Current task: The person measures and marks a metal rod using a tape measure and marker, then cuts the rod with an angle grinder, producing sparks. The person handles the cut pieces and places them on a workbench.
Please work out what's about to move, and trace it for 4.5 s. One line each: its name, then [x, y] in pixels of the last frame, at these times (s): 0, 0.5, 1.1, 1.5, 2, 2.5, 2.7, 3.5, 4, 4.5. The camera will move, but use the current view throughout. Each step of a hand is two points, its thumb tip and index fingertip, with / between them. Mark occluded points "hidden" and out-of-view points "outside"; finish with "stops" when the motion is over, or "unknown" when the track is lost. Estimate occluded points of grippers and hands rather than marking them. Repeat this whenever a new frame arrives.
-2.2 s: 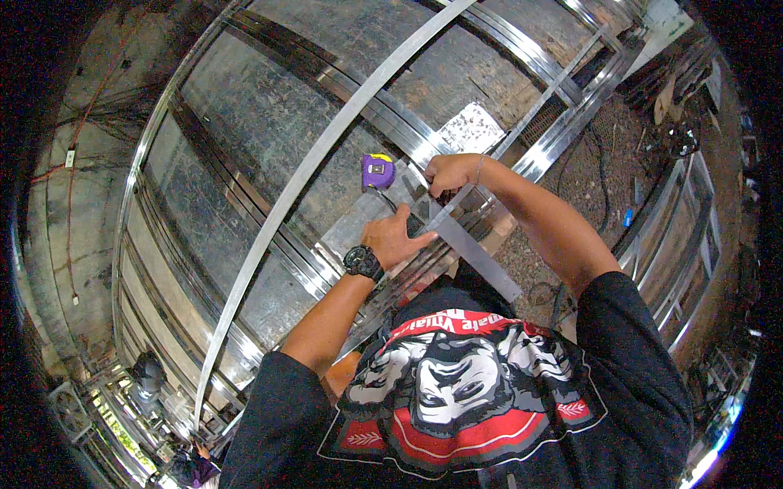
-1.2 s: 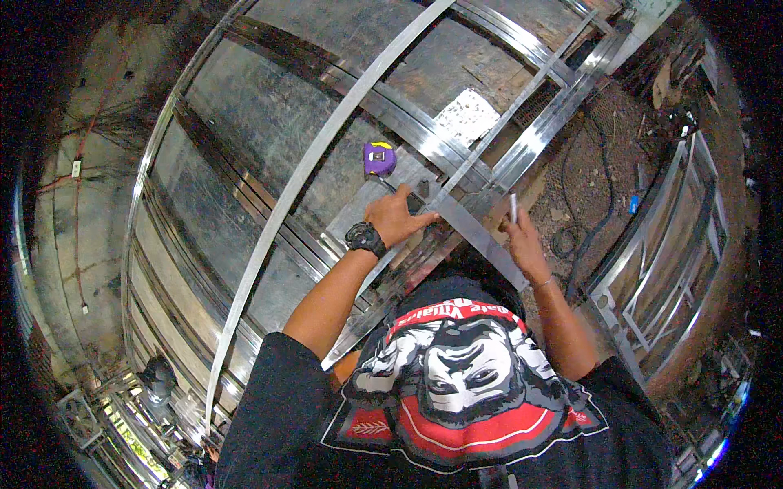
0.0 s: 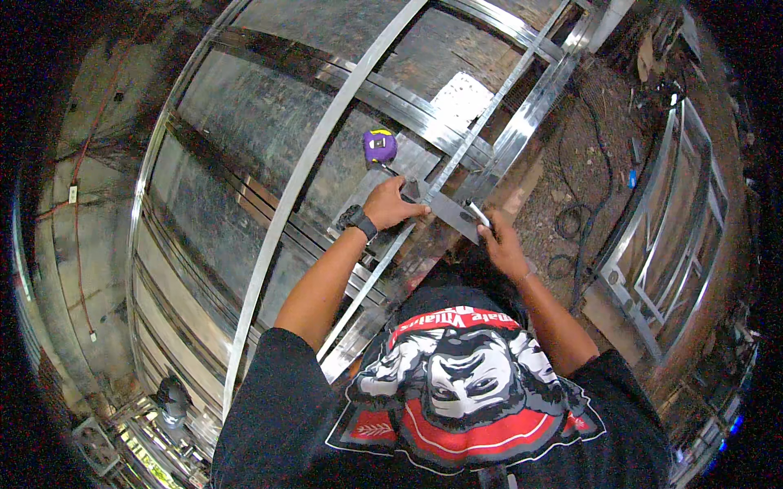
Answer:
white marker pen: [480, 215] [473, 222] [475, 224] [475, 224] [488, 204] [406, 147] [406, 161] [406, 166] [404, 168] [410, 171]
steel try square: [453, 215] [448, 221] [447, 222] [449, 223] [453, 228] [463, 232] stops
right hand: [482, 227]/[485, 220] [477, 232]/[479, 227] [476, 235]/[479, 228] [476, 235]/[478, 229] [484, 214]/[486, 212] [397, 160]/[417, 168] [400, 176]/[424, 175] [414, 180]/[428, 177] [418, 180]/[427, 177] [428, 181]/[433, 177]

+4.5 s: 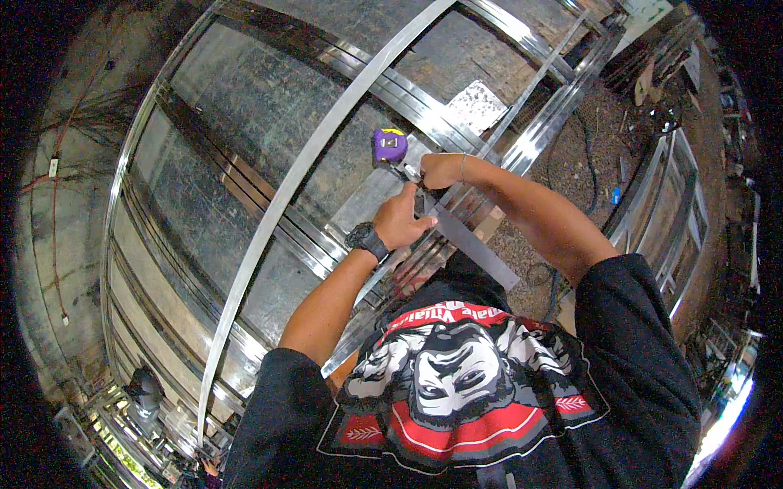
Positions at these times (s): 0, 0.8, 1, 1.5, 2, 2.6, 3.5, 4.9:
white marker pen: [412, 174] [414, 161] [413, 168] [413, 168] [411, 167] [481, 233] [472, 214] [648, 151]
steel try square: [461, 237] [461, 237] [461, 237] [462, 236] [461, 235] [442, 221] [433, 210] [437, 204]
long narrow flat metal bar: [444, 200] [444, 200] [444, 199] [445, 198] [445, 197] [418, 189] [388, 194] [416, 169]
left hand: [433, 221]/[416, 190] [433, 221]/[415, 188] [434, 221]/[415, 190] [434, 221]/[416, 189] [434, 220]/[416, 191] [411, 206]/[395, 175] [368, 225]/[367, 223] [618, 319]/[626, 273]
right hand: [430, 186]/[435, 181] [412, 179]/[433, 178] [425, 183]/[433, 180] [424, 185]/[434, 181] [416, 177]/[432, 179] [474, 241]/[479, 247] [466, 226]/[477, 234] [647, 149]/[631, 142]

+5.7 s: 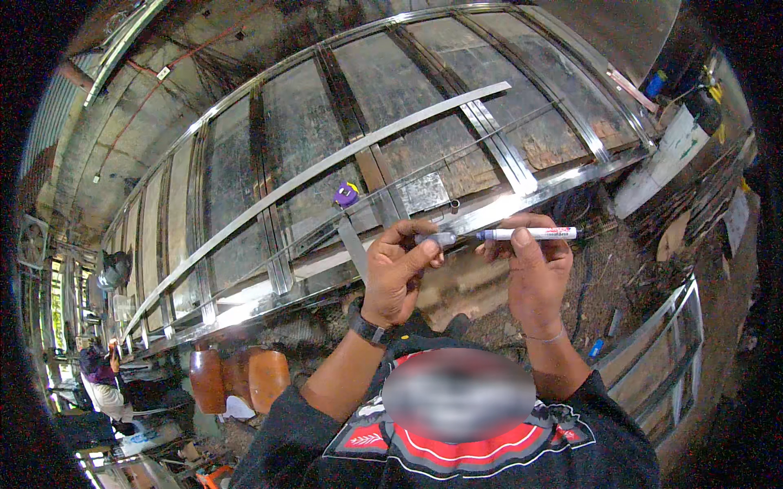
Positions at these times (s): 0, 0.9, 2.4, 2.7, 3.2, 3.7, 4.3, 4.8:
white marker pen: [529, 233] [465, 226] [354, 247] [352, 229] [373, 227] [540, 149] [668, 98] [423, 179]
long narrow flat metal bar: [346, 210] [346, 210] [360, 227] [363, 212] [372, 197] [404, 157] [404, 157] [331, 231]
left hand: [429, 244]/[430, 229] [433, 249]/[431, 230] [359, 229]/[360, 234] [351, 221]/[353, 226] [384, 223]/[386, 227] [558, 161]/[576, 185] [687, 98]/[699, 103] [440, 167]/[448, 172]
right hand: [520, 231]/[508, 222] [449, 231]/[445, 225] [507, 135]/[507, 141] [516, 142]/[519, 148] [526, 147]/[524, 153] [552, 171]/[549, 173] [569, 149]/[567, 148] [548, 136]/[554, 147]

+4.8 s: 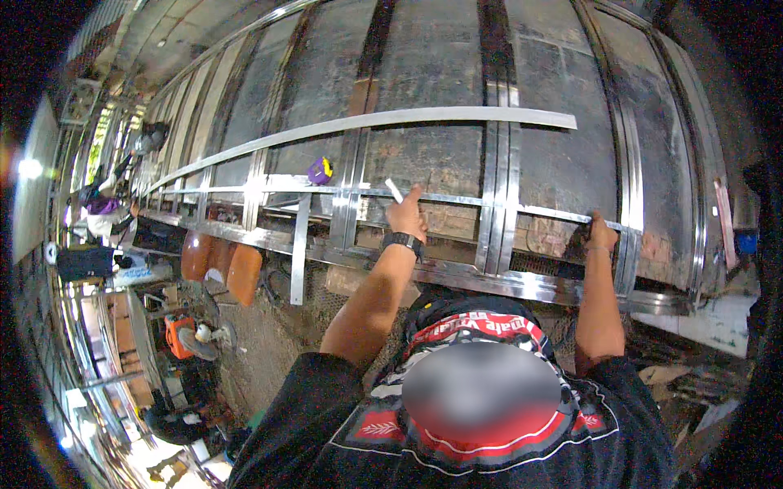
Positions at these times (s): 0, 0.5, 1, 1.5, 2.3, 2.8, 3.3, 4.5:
white marker pen: [395, 192] [388, 200] [379, 216] [386, 224] [376, 279] [341, 287] [336, 291] hidden
long narrow flat metal bar: [310, 189] [335, 189] [358, 194] [347, 194] [322, 188] [321, 189] [320, 189] [311, 191]
left hand: [422, 187]/[428, 197] [406, 202]/[408, 203] [390, 221]/[388, 221] [393, 233]/[388, 228] [375, 280]/[374, 278] [334, 286]/[334, 283] [323, 290]/[322, 285] [327, 241]/[324, 234]
right hand: [599, 213]/[597, 229] [601, 230]/[596, 232] [604, 259]/[617, 249] [578, 249]/[596, 227] [506, 238]/[509, 210] [448, 228]/[449, 193] [389, 220]/[383, 189] [354, 230]/[357, 227]

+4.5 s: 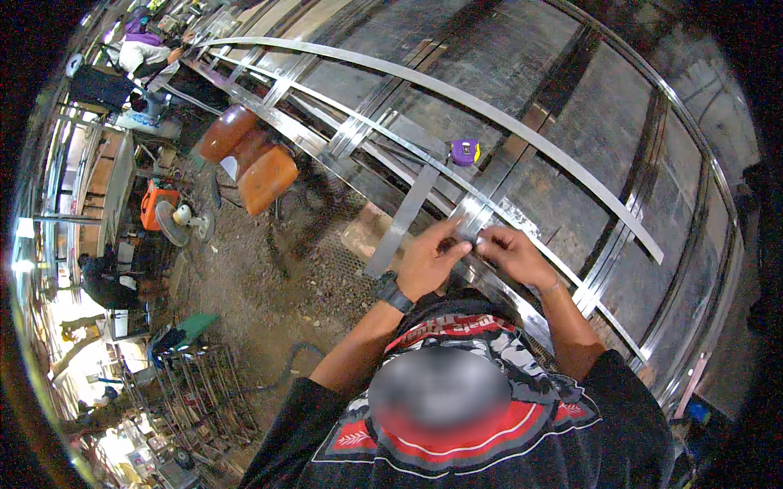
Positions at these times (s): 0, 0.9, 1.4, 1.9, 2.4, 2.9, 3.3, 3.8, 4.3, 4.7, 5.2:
left hand: [462, 244]/[456, 231] [316, 322]/[321, 314] [332, 353]/[336, 353] [387, 396]/[391, 387] [380, 398]/[379, 391] [365, 380]/[375, 374] [354, 361]/[359, 363] [387, 376]/[387, 375] [383, 378]/[390, 368] [389, 372]/[390, 370] [358, 331]/[359, 338]
right hand: [483, 242]/[482, 239] [442, 356]/[448, 347] [404, 320]/[405, 314] [389, 337]/[394, 329] [374, 326]/[372, 321] [318, 337]/[320, 331] [339, 363]/[342, 349] [377, 370]/[383, 362] [374, 369]/[374, 363] [359, 374]/[364, 370] [360, 331]/[362, 326]

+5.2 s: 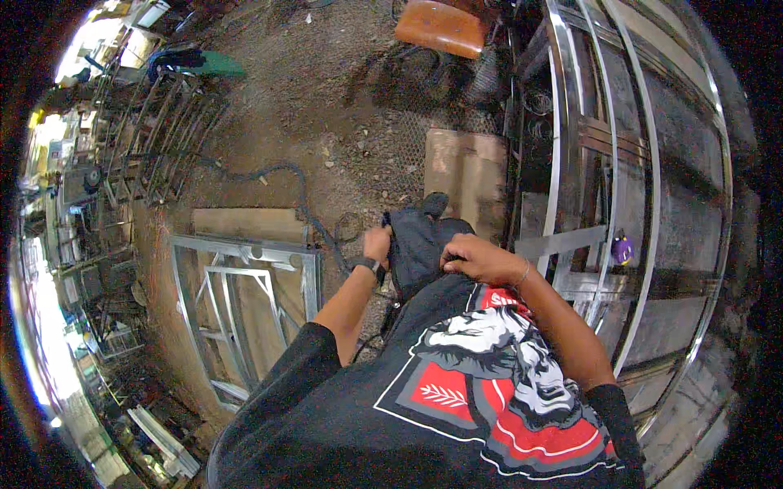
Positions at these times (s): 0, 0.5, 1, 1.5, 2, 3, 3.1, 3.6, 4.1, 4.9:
left hand: [393, 234]/[384, 238] [389, 308]/[388, 307] [368, 293]/[371, 288] [351, 277]/[353, 269] [356, 271]/[356, 266] [371, 272]/[369, 257] [371, 272]/[369, 258] [367, 273]/[367, 259] [368, 263]/[373, 263] [369, 271]/[368, 266]
right hand: [446, 272]/[446, 266] [437, 274]/[432, 264] [381, 284]/[390, 275] [362, 273]/[357, 259] [361, 276]/[363, 261] [373, 255]/[386, 250] [370, 260]/[385, 253] [372, 261]/[380, 256] [372, 262]/[374, 250] [378, 273]/[377, 258]

